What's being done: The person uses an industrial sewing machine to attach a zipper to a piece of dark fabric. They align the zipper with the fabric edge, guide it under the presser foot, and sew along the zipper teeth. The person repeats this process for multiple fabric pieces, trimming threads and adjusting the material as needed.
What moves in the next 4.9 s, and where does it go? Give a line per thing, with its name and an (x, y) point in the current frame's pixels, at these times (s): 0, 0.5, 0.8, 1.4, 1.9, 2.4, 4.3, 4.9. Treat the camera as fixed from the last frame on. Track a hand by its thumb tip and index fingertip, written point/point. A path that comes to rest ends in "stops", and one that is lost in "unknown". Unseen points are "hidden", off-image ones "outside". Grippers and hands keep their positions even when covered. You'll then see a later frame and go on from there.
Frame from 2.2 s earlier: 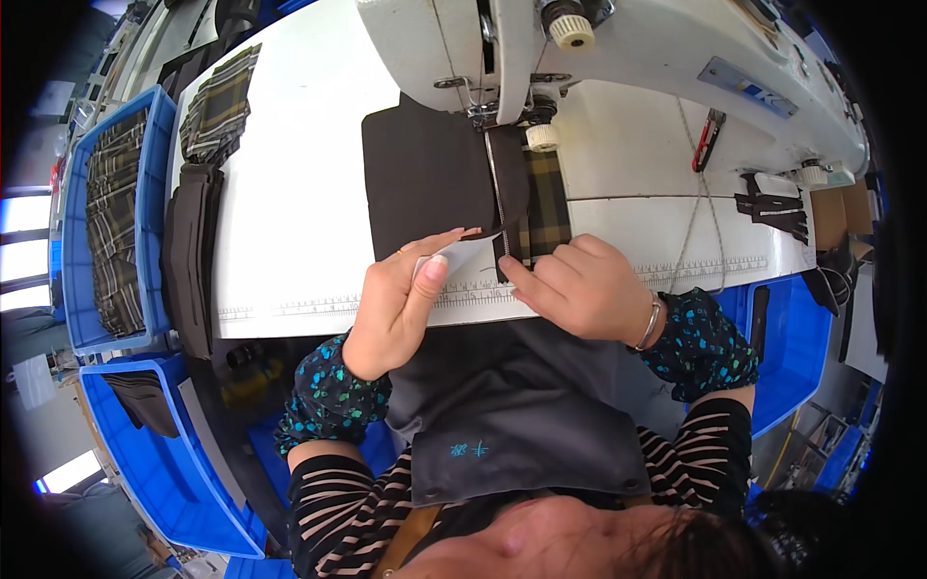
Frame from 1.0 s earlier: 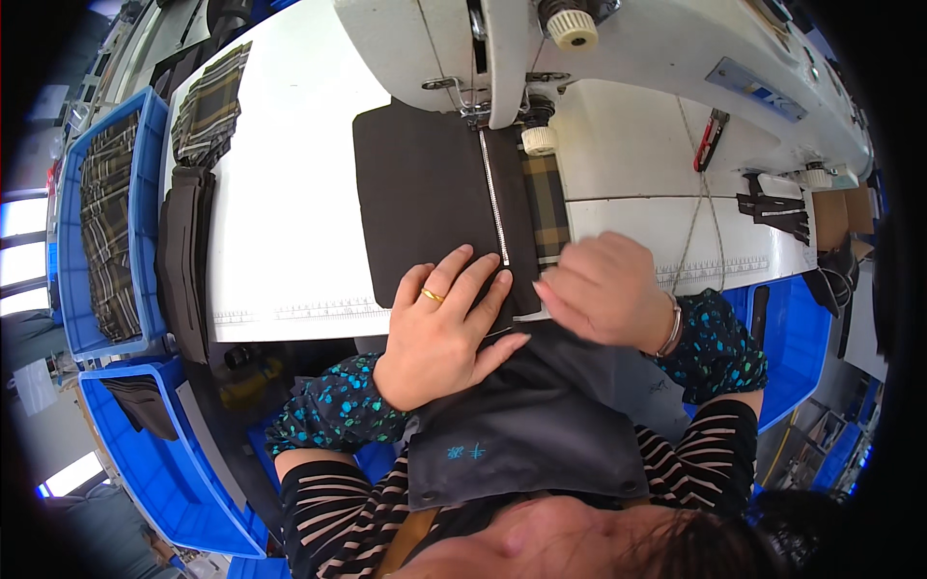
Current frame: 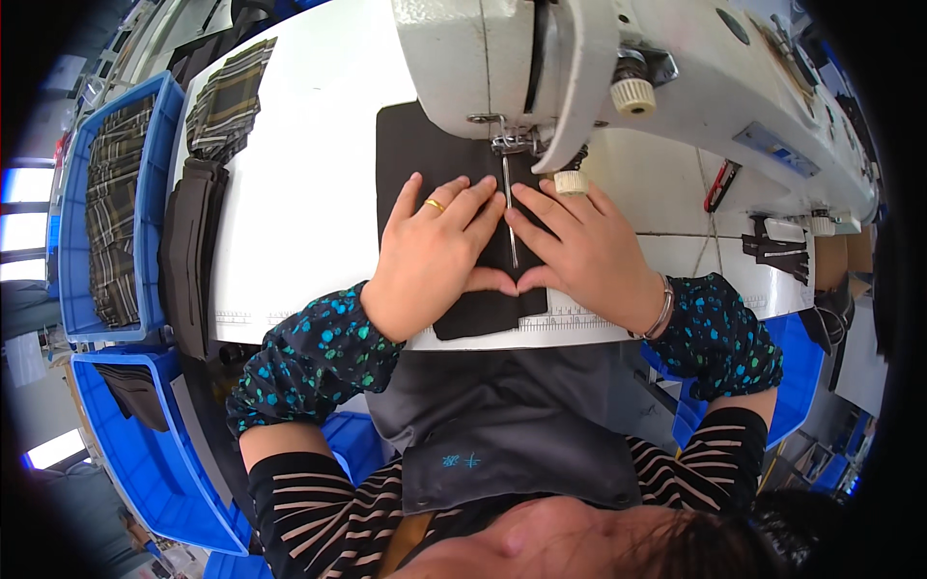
dark fabric panel with zipper and plaid lining: (471, 210) (465, 189) (466, 180) (460, 165) (460, 154) (458, 152) (442, 123) (442, 119)
left hand: (502, 283)/(496, 195) (505, 255)/(493, 165) (507, 250)/(493, 164) (503, 254)/(500, 187) (498, 238)/(490, 187) (495, 222)/(495, 191) (505, 216)/(501, 172) unknown
right hand: (528, 286)/(515, 218) (524, 259)/(510, 191) (526, 254)/(511, 186) (527, 259)/(519, 213) (527, 243)/(523, 203) (526, 235)/(520, 196) (532, 215)/(522, 175) (530, 215)/(520, 170)

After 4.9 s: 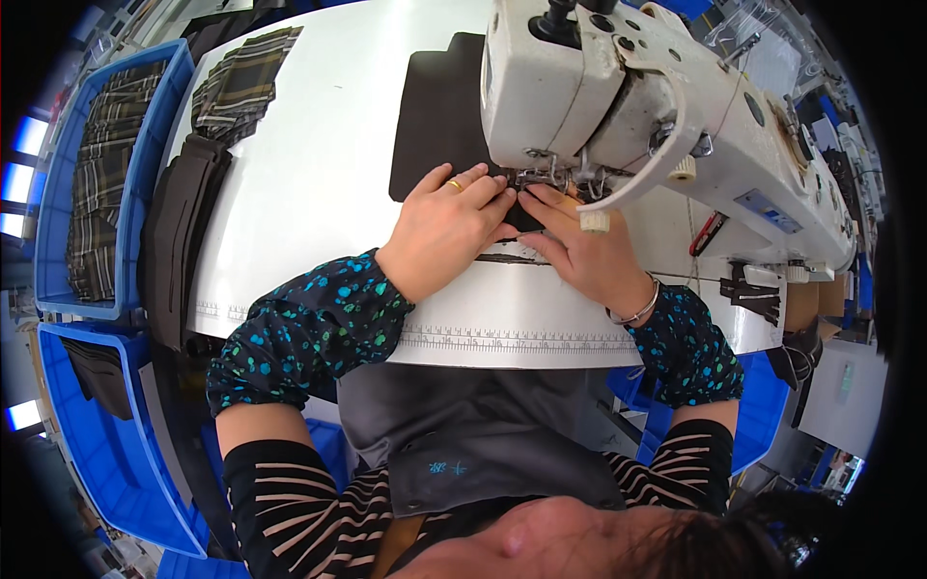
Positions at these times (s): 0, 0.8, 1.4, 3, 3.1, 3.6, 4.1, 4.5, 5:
dark fabric panel with zipper and plaid lining: (459, 139) (454, 132) (474, 131) (576, 207) (591, 210) (594, 210) (597, 216) (607, 202) (600, 200)
sewing machine handwheel: hidden (834, 217) (850, 257) (829, 244) (843, 263) (837, 256) (858, 262) stops
right hand: (528, 242)/(526, 199) (843, 224)/(835, 214) (838, 269)/(840, 262) (846, 244)/(840, 234) (826, 275)/(827, 269) (823, 269)/(814, 252) (806, 292)/(803, 288) (539, 218)/(531, 204) (560, 196)/(555, 177)

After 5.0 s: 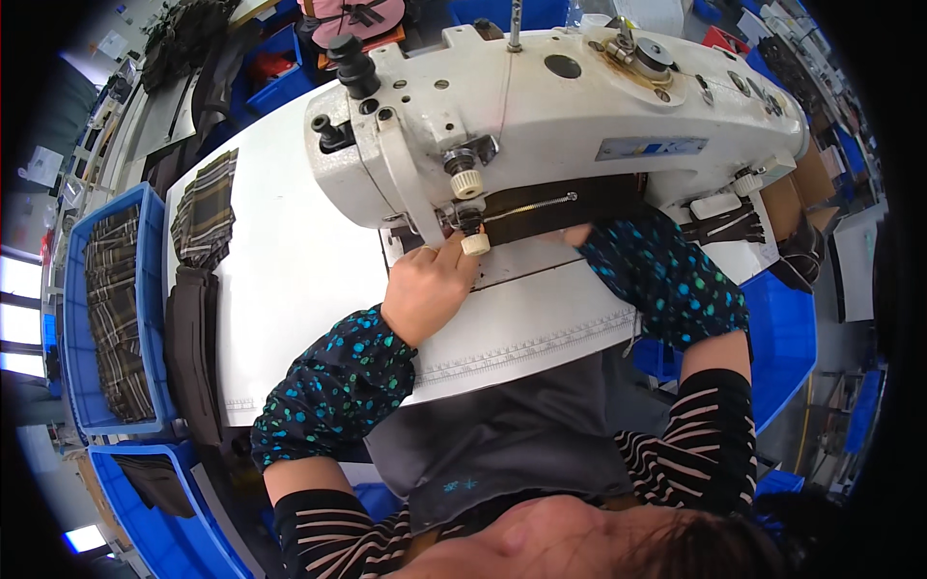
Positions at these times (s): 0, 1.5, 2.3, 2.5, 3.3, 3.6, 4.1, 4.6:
dark fabric panel with zipper and plaid lining: (524, 207) (470, 225) (460, 233) (459, 227) (450, 218) (458, 220) (461, 217) (450, 222)
sewing machine handwheel: (801, 130) hidden hidden hidden (814, 121) (816, 113) (818, 116) (786, 115)
left hand: (451, 261)/(473, 223) (393, 243)/(390, 221) (437, 275)/(437, 245) (428, 280)/(438, 240) (436, 261)/(439, 239) (437, 265)/(446, 236) (441, 264)/(450, 237) (425, 272)/(438, 237)
right hand: (488, 219)/(480, 203) (511, 232)/(481, 224) (499, 257)/(482, 227) (559, 257)/(541, 232) (822, 134)/(815, 129) (820, 133)/(812, 128) (812, 142)/(808, 133) (812, 176)/(809, 163)

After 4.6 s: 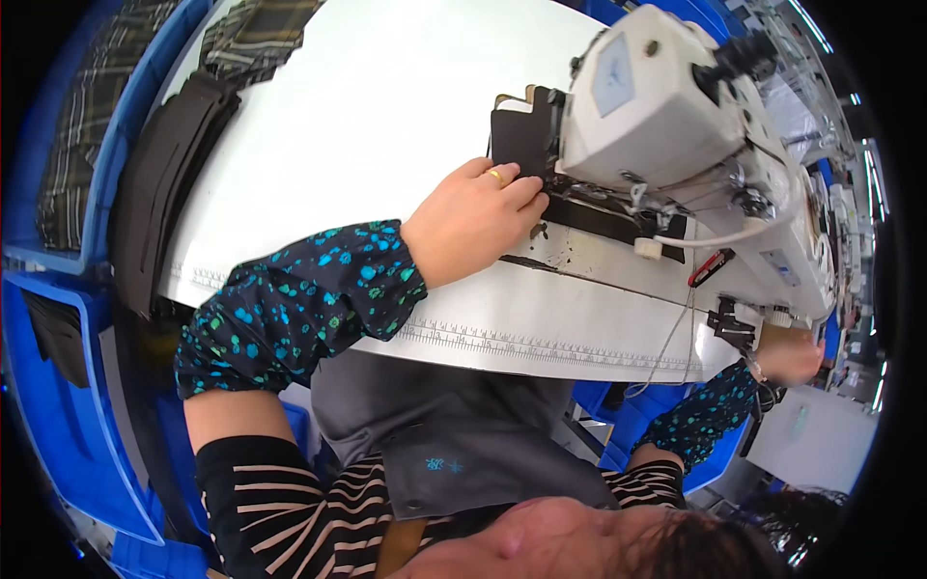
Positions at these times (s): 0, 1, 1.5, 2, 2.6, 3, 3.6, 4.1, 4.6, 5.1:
dark fabric panel with zipper and plaid lining: (562, 191) (613, 202) (619, 205) (627, 209) (580, 287) (557, 287) (558, 292) (555, 285) (573, 272) (579, 274)
left hand: (506, 222)/(539, 197) (497, 210)/(517, 195) (499, 209)/(516, 194) (498, 208)/(519, 191) (509, 238)/(521, 199) (504, 274)/(523, 194) (513, 281)/(527, 206) (507, 274)/(526, 200) (465, 303)/(480, 276) (485, 337)/(506, 324)
right hand: (818, 351)/(820, 340) (559, 224)/(556, 202) (562, 228)/(558, 210) (564, 225)/(564, 213) (548, 284)/(558, 253) (524, 292)/(543, 224) (535, 294)/(547, 201) (533, 286)/(564, 217) (504, 390)/(514, 333) (555, 352)/(537, 326)

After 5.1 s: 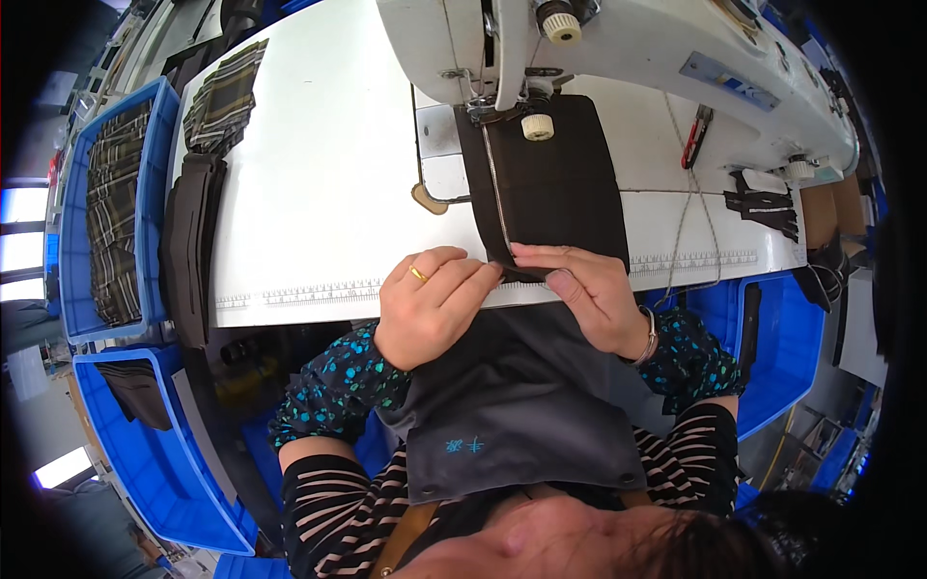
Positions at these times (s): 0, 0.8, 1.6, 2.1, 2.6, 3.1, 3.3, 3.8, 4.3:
dark fabric panel with zipper and plaid lining: (543, 195) (542, 191) (555, 188) (555, 197) (541, 202) (538, 201) (536, 202) (533, 197) (527, 183)
left hand: (481, 286)/(491, 266) (494, 295)/(497, 274) (511, 296)/(504, 275) (498, 301)/(500, 276) (473, 312)/(482, 295) (482, 274)/(485, 196) (483, 278)/(483, 199) (481, 256)/(481, 175) (481, 219)/(475, 144)
right hand: (547, 277)/(523, 259) (656, 197)/(621, 177) (609, 286)/(593, 260) (615, 291)/(615, 281) (515, 285)/(494, 235) (512, 286)/(500, 233) (507, 273)/(501, 191) (513, 260)/(500, 174) (508, 223)/(491, 141)

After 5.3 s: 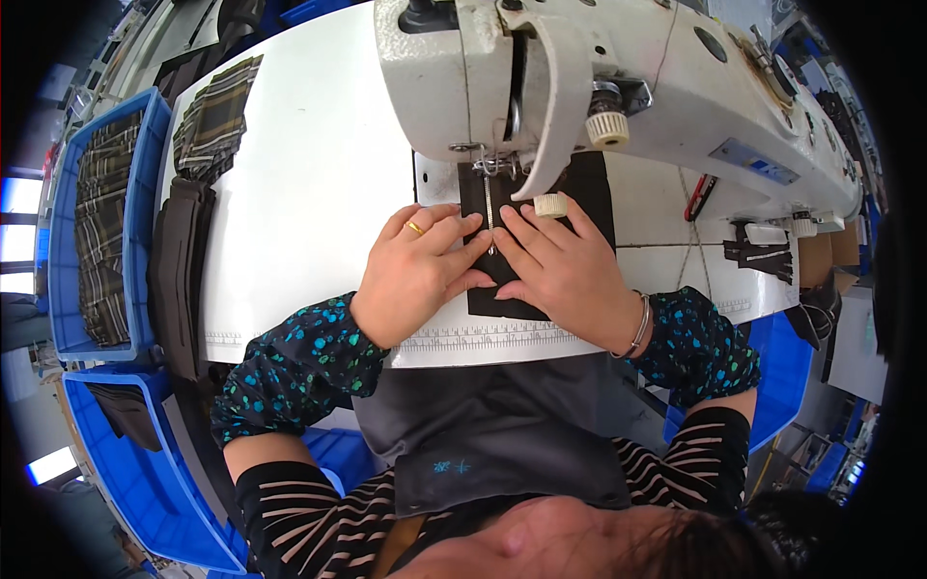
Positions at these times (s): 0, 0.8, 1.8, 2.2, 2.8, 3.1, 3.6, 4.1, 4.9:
dark fabric panel with zipper and plaid lining: (533, 224) (519, 206) (520, 194) (519, 193) (522, 200) (522, 199) (522, 204) stops
left hand: (478, 284)/(488, 234) (484, 238)/(482, 198) (486, 237)/(484, 206) (487, 239)/(483, 210) (488, 239)/(483, 205) (489, 239)/(488, 204) (491, 243)/(490, 206) (496, 238)/(493, 204) (500, 233)/(497, 203)
right hand: (504, 297)/(503, 234) (510, 245)/(504, 190) (522, 236)/(506, 199) (521, 232)/(507, 197) (511, 238)/(508, 201) (515, 240)/(509, 207) (530, 227)/(524, 205) (524, 235)/(511, 202) (530, 237)/(521, 216)

